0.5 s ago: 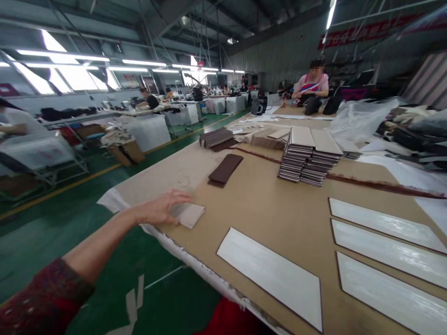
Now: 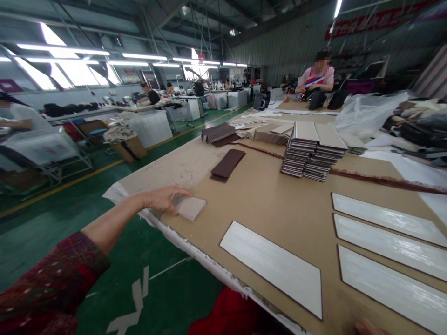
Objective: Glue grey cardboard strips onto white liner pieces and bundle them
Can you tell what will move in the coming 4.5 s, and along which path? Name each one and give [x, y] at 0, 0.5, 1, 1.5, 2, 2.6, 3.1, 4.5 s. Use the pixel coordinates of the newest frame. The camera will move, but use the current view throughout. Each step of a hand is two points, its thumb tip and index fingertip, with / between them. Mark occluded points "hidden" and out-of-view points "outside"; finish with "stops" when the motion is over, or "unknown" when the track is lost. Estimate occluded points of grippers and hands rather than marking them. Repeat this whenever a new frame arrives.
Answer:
grey cardboard strip: [183, 205] [224, 245] [287, 278] [281, 262] [270, 260] [267, 259] [264, 259] [263, 257]
white liner piece with dark edges: [274, 263] [274, 263] [274, 263] [263, 269] [267, 266] [267, 268] [262, 267] [258, 265]
left hand: [176, 212]/[191, 197] [216, 258]/[236, 234] [243, 263]/[256, 229] [225, 236]/[233, 217] [223, 238]/[231, 215] [224, 239]/[234, 220] [224, 241]/[236, 230] [226, 244]/[234, 232]

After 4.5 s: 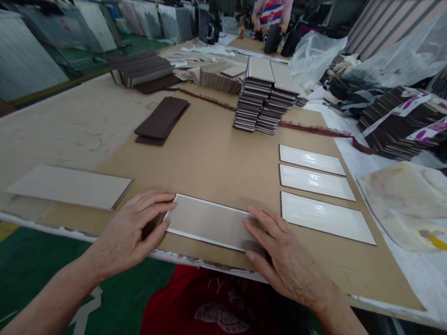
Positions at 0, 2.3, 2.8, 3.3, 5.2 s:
grey cardboard strip: [215, 223] [293, 112] [294, 70] [285, 69] [286, 75]
grey cardboard strip: [70, 187] [70, 187] [70, 187] [70, 187] [105, 210]
white liner piece with dark edges: [214, 226] [297, 107] [295, 66] [285, 66] hidden
right hand: [252, 252]/[245, 225] [365, 126]/[345, 112] [302, 74]/[298, 82] [291, 80]/[286, 82] [245, 303]/[235, 261]

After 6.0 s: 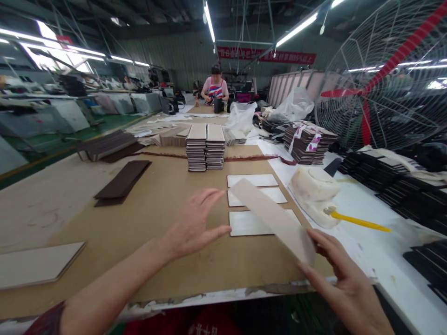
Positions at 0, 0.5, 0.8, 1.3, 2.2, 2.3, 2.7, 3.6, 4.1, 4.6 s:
grey cardboard strip: [272, 216] [305, 210] [273, 232] [208, 240] [182, 243] [182, 243] [182, 244] [188, 243] [187, 243] [184, 244]
white liner piece with dark edges: [257, 222] [266, 222] [239, 238] [182, 253] [193, 250] [193, 250] [192, 250] [191, 249] [191, 248] [187, 248]
left hand: [233, 235]/[231, 198] [242, 238]/[240, 212] [209, 255]/[214, 222] [149, 273]/[156, 229] [148, 266]/[154, 228] [147, 266]/[154, 228] [148, 264]/[156, 231] [151, 265]/[160, 238] [150, 266]/[160, 238] [157, 276]/[172, 242]
right hand: [300, 261]/[302, 233] [322, 262]/[327, 239] [305, 274]/[303, 244] [248, 254]/[241, 230] [229, 248]/[221, 229] [229, 249]/[222, 229] [228, 249]/[220, 231] [228, 255]/[218, 233] [229, 254]/[217, 235] [210, 272]/[208, 240]

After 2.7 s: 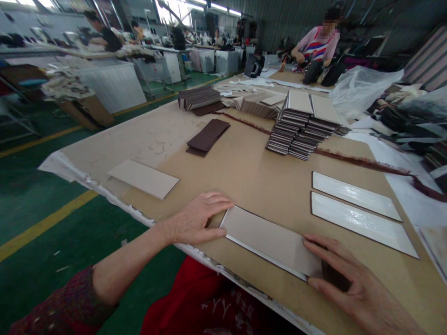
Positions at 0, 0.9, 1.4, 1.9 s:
left hand: [227, 235]/[238, 206] [225, 234]/[237, 213] [224, 234]/[237, 213] [231, 250]/[250, 226]
right hand: [312, 274]/[303, 244] [314, 283]/[303, 247] [316, 284]/[303, 250] [289, 290]/[288, 247]

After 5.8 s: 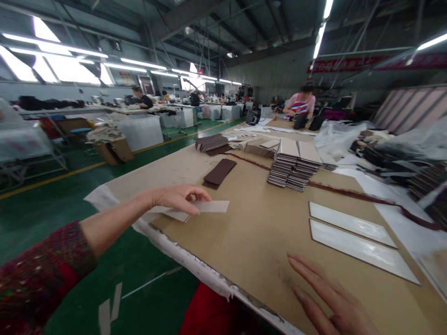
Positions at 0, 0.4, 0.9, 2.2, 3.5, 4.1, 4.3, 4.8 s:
grey cardboard strip: [194, 207] [285, 267] outside [376, 294] [287, 264] [286, 266] [281, 263] [282, 264]
white liner piece with dark edges: [360, 249] [360, 249] [360, 249] [298, 269] [283, 271] [283, 271] [278, 267] [279, 267]
left hand: [199, 215]/[210, 203] [283, 292]/[302, 276] [315, 240]/[311, 216] [254, 254]/[266, 227] [248, 253]/[256, 228] [248, 254]/[257, 234] [246, 253]/[256, 237] [242, 254]/[254, 237]

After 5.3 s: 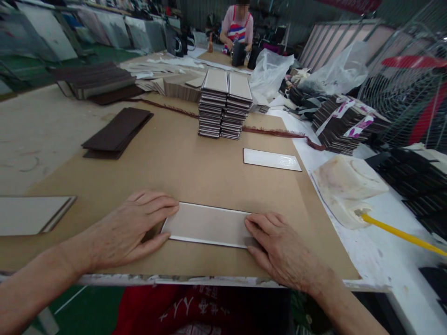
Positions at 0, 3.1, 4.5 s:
grey cardboard strip: [210, 224] [241, 79] [241, 79]
left hand: [167, 235]/[182, 213] [159, 231]/[170, 209] outside/[28, 194]
right hand: [252, 249]/[243, 226] [269, 169]/[268, 150] unknown

